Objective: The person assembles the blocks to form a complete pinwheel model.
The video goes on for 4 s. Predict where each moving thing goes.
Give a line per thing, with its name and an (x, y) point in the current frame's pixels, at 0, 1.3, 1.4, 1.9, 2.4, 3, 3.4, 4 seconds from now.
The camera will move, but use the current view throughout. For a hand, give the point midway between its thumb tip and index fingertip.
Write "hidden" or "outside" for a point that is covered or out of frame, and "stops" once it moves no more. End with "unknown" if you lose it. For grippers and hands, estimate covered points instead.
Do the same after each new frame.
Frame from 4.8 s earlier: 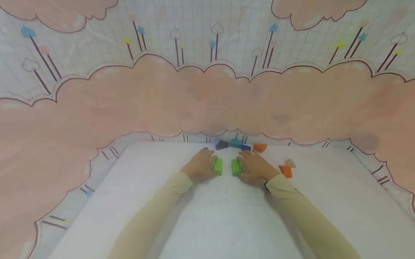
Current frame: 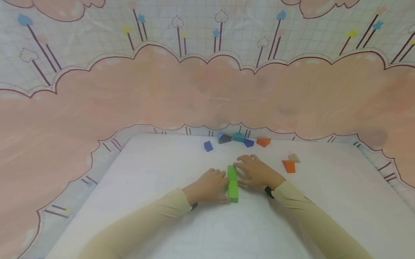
dark blue triangular block: (249, 143) (249, 143) (249, 143) (249, 143) (249, 143) (248, 142) (247, 146) (241, 156)
left hand: (224, 191) (228, 183) stops
right hand: (231, 173) (235, 170) (236, 168) (246, 150) (246, 143) (243, 142) (242, 146) (239, 156)

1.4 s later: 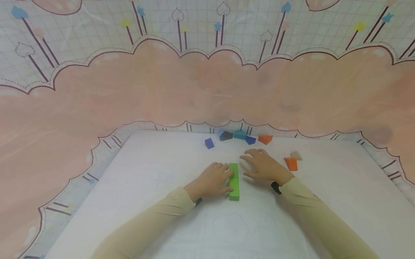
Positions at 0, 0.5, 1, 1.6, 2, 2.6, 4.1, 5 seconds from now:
dark blue triangular block: (250, 140) (250, 140) (250, 140) (249, 140) (248, 143) (242, 153) (237, 158) (235, 159)
right hand: (238, 166) (248, 147) (247, 140) (245, 139) (244, 143) (240, 153) (235, 157) (233, 158)

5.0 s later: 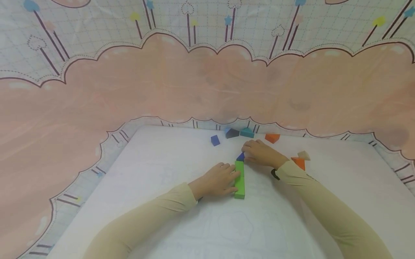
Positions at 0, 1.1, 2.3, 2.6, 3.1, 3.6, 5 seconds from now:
right hand: (239, 156) (238, 157) (237, 159) (236, 160) (236, 160) (236, 160) (258, 157)

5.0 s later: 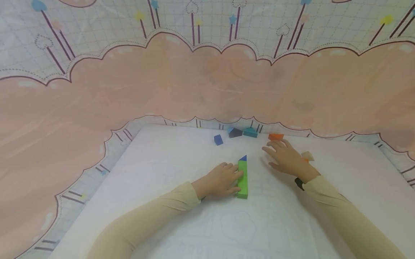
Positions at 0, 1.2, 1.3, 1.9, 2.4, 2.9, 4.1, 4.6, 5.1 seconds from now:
orange trapezoid block: (305, 160) (305, 160) (305, 160) (300, 163) (296, 164) (292, 162) (266, 157) (259, 155) (254, 156)
right hand: (262, 157) (298, 163) (297, 163) (295, 163) (290, 163) (289, 163) (264, 155) (256, 153) (246, 156)

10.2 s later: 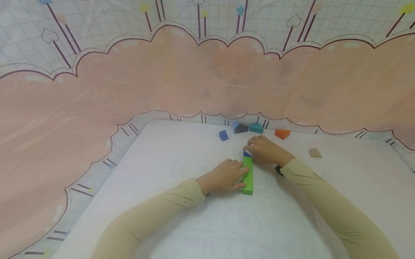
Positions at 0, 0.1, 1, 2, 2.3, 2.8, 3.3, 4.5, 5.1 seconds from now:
right hand: (243, 154) (243, 154) (253, 152) (250, 155) (248, 155) stops

